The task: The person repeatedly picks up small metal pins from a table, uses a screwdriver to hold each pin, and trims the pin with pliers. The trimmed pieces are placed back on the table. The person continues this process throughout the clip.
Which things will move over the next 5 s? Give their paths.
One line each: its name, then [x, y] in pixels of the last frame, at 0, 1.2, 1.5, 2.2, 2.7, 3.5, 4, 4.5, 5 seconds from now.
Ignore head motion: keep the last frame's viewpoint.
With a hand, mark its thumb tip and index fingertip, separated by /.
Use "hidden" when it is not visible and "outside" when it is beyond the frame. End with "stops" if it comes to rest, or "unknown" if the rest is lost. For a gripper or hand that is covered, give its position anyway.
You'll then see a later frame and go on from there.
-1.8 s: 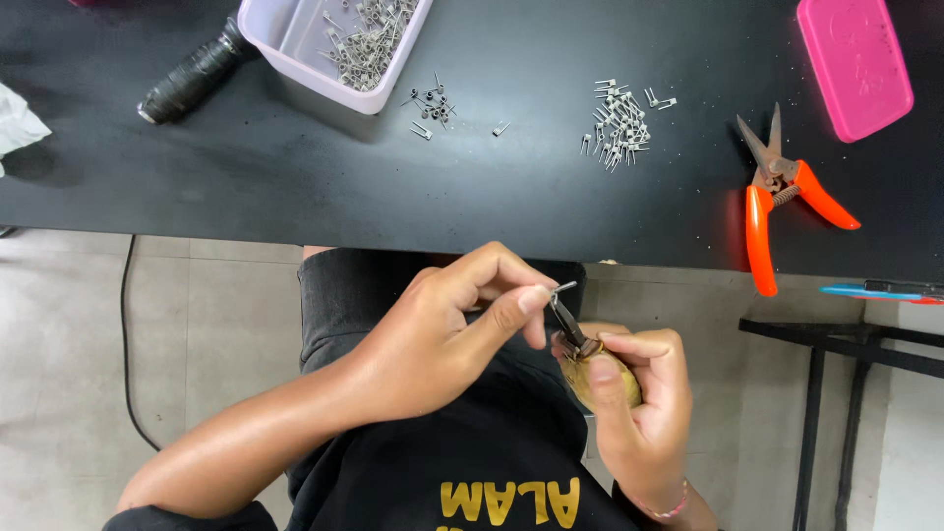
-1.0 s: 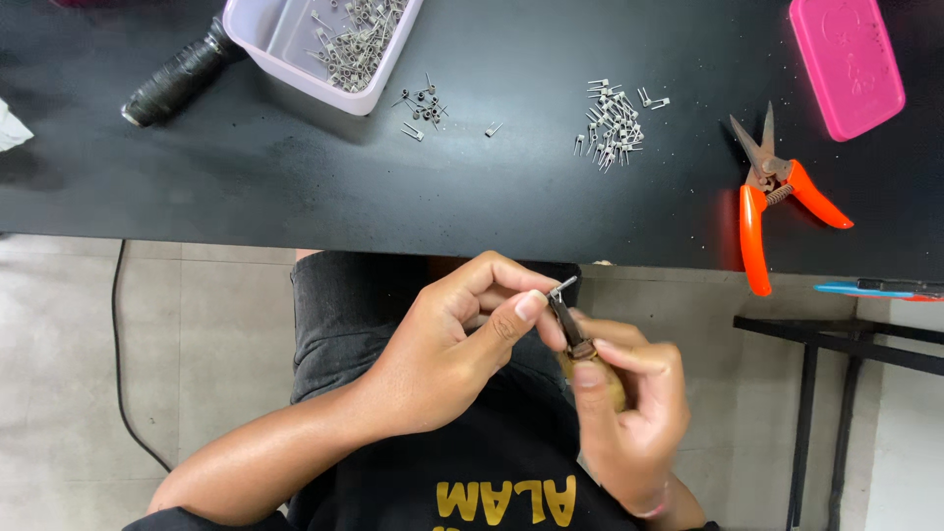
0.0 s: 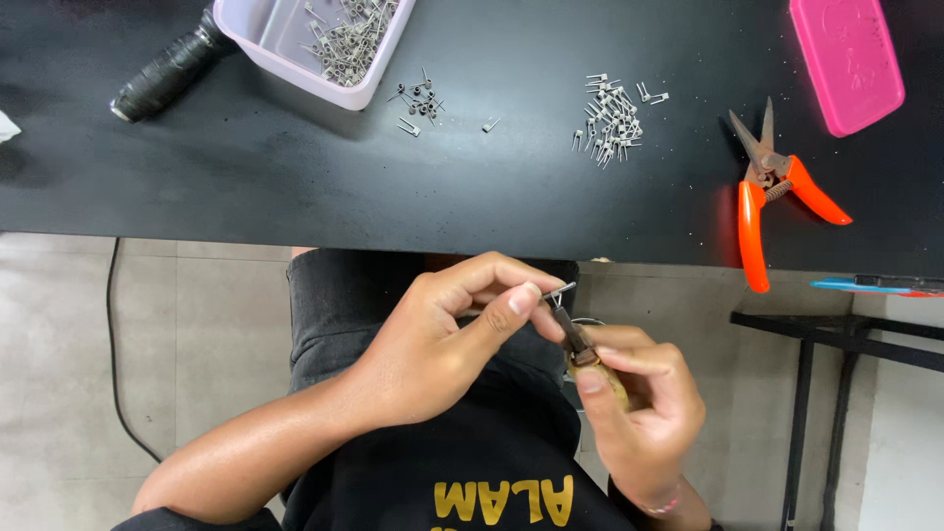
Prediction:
small red and black screwdriver: [544, 296] [543, 279] [536, 281] [515, 305] [544, 307] [520, 304] [515, 301] [540, 297] [547, 292]
left hand: [533, 294]/[557, 295] [522, 272]/[547, 263] [520, 284]/[542, 272] [551, 324]/[565, 287] [554, 323]/[540, 277] [547, 314]/[526, 265] [552, 320]/[561, 280] [552, 311]/[536, 271] [534, 290]/[551, 284]
right hand: [584, 374]/[601, 364] [587, 376]/[612, 365] [586, 365]/[611, 363] [603, 379]/[623, 372] [602, 374]/[622, 361] [596, 367]/[615, 357] [593, 373]/[615, 364] [593, 364]/[612, 358] [586, 366]/[606, 359]

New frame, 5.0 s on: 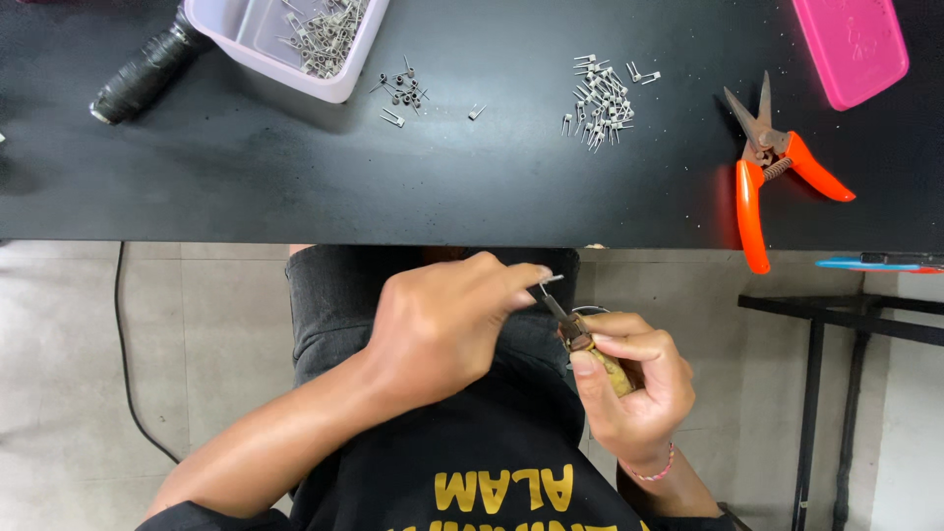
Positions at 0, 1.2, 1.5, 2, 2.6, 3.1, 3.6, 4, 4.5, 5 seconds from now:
small red and black screwdriver: [537, 283] [495, 314] [495, 309] [553, 384] [524, 375] [518, 387] [536, 382] [462, 361] [466, 318] [480, 313]
pliers with yellowish wrapped handles: [580, 341] [588, 359] [586, 373] [599, 380] [581, 395] [588, 387] [583, 355] [576, 377] stops
small coiled metal pin: [543, 285] [552, 297] [549, 312] [550, 386] [524, 365] [525, 375] [523, 380] [521, 384] [541, 318] [548, 315]
left hand: [524, 282]/[540, 276] [529, 295]/[533, 290] [535, 313]/[535, 306] [545, 379]/[541, 372] [513, 363]/[514, 365] [511, 368]/[516, 379] [515, 358]/[527, 292] [527, 381]/[514, 395] [530, 319]/[524, 330] [530, 316]/[527, 323]
right hand: [581, 357]/[602, 349] [594, 375]/[614, 365] [602, 389]/[611, 374] [609, 394]/[615, 374] [587, 425]/[599, 406] [594, 415]/[611, 392] [588, 376]/[599, 361] [587, 391]/[596, 374] stops

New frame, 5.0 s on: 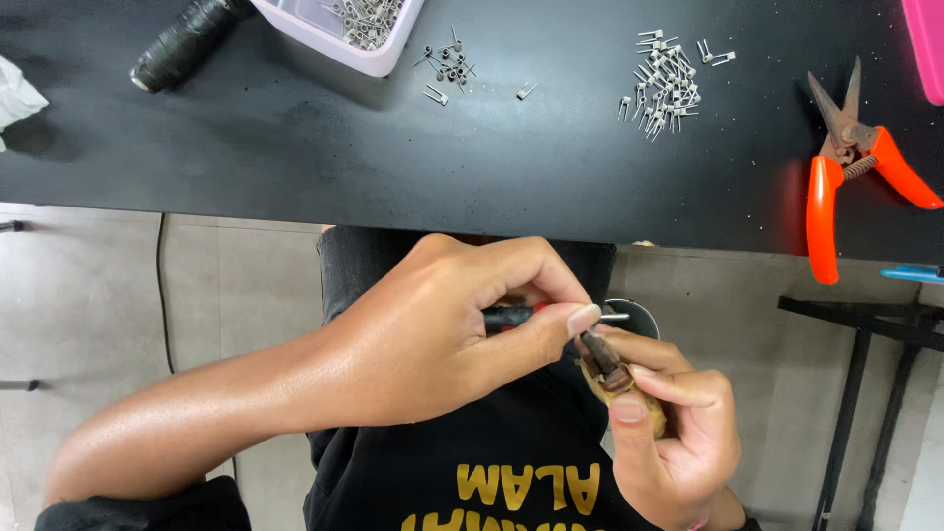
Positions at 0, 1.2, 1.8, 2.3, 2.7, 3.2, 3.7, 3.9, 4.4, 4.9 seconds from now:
small red and black screwdriver: [528, 314] [532, 330] [531, 398] [535, 381] [541, 385] [556, 382] [559, 357] [557, 364] [519, 332] [511, 308]
pliers with yellowish wrapped handles: [615, 379] [609, 398] [667, 466] [638, 510] [641, 499] [658, 478] [664, 430] [660, 427] [580, 322] [571, 333]
small coiled metal pin: [597, 319] [603, 337] [569, 475] [579, 445] [595, 438] [598, 416] [600, 397] [594, 399] [590, 367] [592, 312]
left hand: [583, 323]/[577, 327] [594, 334]/[581, 345] [567, 471]/[598, 416] [546, 484]/[543, 419] [595, 444]/[597, 424] [588, 431]/[607, 425] [595, 416]/[622, 393] [589, 426]/[622, 395] [588, 374]/[596, 360] [582, 289]/[582, 309]
right hand: [627, 405]/[645, 385] [650, 402]/[646, 381] [632, 520]/[648, 416] [598, 472]/outside [600, 443]/[663, 500] [627, 459]/[667, 454] [613, 412]/[647, 405] [608, 413]/[637, 404] [570, 331]/[565, 305] [847, 176]/[903, 130]

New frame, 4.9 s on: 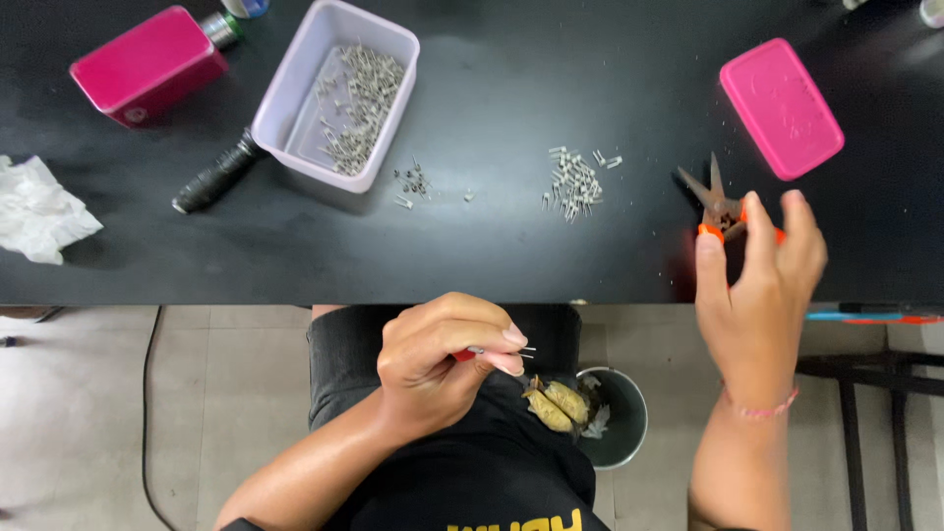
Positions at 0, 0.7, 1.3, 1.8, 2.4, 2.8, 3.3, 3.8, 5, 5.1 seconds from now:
small red and black screwdriver: [465, 354] [519, 284] [520, 279] [516, 267] [459, 279] [398, 343] [425, 354] [426, 346] [430, 325] [450, 332]
orange-handled cutters: [723, 217] [588, 318] [578, 324] [589, 315] [706, 216] stops
small coiled metal pin: [525, 351] [576, 263] [576, 259] [574, 246] [507, 262] [473, 270] [473, 270] [474, 264] hidden hidden
small coiled metal pin: [468, 196] [468, 196] [468, 196] [468, 196] [468, 196] [468, 196] [468, 196] [468, 196] [493, 307] [522, 321]
left hand: [518, 335]/[517, 349] [558, 255]/[565, 265] [561, 253]/[565, 258] [557, 241]/[564, 252] [456, 275]/[472, 268] [438, 315]/[452, 294] [466, 338]/[479, 334] [467, 332]/[480, 329] [467, 332]/[474, 302] [459, 335]/[457, 314]
right hand: [718, 240]/[744, 206] [601, 362]/[620, 288] [586, 361]/[596, 294] [603, 347]/[609, 281] [671, 241]/[709, 180] [502, 294]/[485, 274] [501, 292]/[481, 278] [505, 290]/[482, 274] [486, 299]/[493, 293] [512, 320]/[511, 312]

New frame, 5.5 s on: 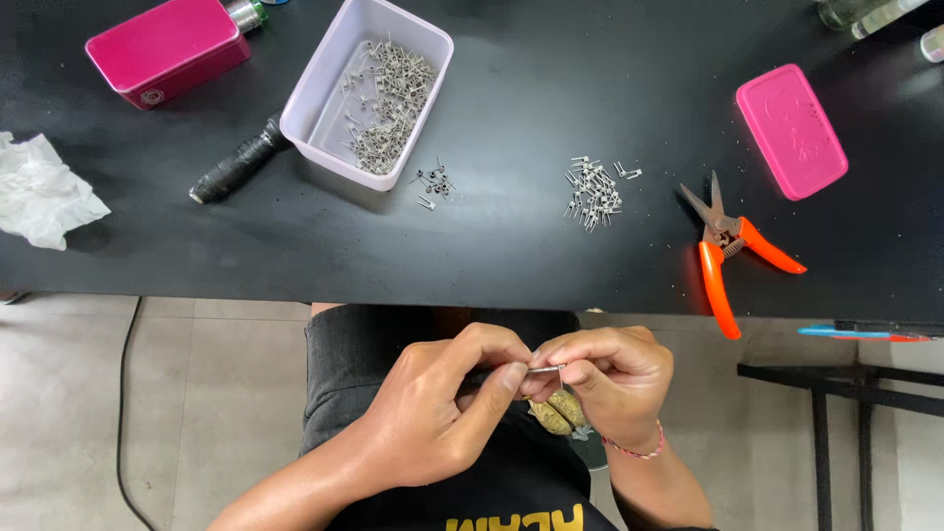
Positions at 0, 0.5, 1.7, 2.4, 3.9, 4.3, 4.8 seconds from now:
small red and black screwdriver: [494, 375] [502, 367] [552, 324] [552, 316] [551, 335] stops
pliers with yellowish wrapped handles: [550, 409] [550, 409] [597, 383] [590, 381] [590, 389] stops
small coiled metal pin: [561, 372] [557, 370] [552, 325] [551, 319] [560, 334] stops
left hand: [517, 370]/[524, 363] [550, 368]/[539, 363] [544, 324]/[544, 335] [542, 325]/[540, 311] [545, 336]/[562, 332] [541, 330]/[561, 326] [543, 328]/[560, 328]
right hand: [566, 370]/[554, 358] [569, 376]/[554, 361] [607, 399]/[612, 380] [592, 397]/[604, 386] [582, 394]/[598, 394] [596, 403]/[608, 396] [594, 400]/[604, 394]

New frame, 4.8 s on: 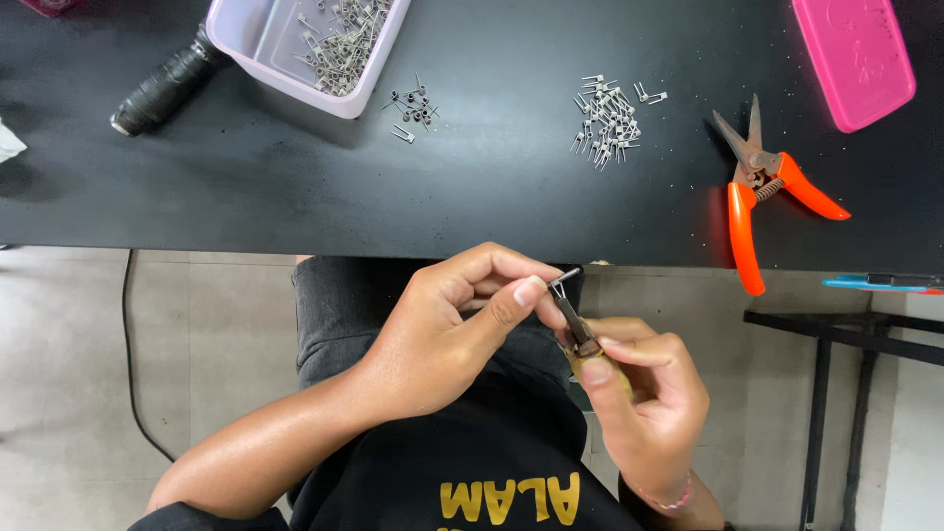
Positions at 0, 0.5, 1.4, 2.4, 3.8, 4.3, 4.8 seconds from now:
small red and black screwdriver: [547, 286] [553, 271] [547, 279] [519, 316] [542, 302] [513, 302] [520, 303]
small coiled metal pin: [558, 285] [557, 272] [549, 282] [564, 311] [558, 299] stops
left hand: [535, 284]/[557, 283] [542, 267]/[550, 255] [520, 267]/[545, 264] [562, 328]/[558, 299] [532, 296]/[559, 306] [553, 312]/[554, 282] [546, 316]/[535, 269]
right hand: [592, 362]/[604, 355] [592, 366]/[614, 365] [593, 377]/[618, 371] [601, 381]/[623, 372] [594, 365]/[611, 358] stops

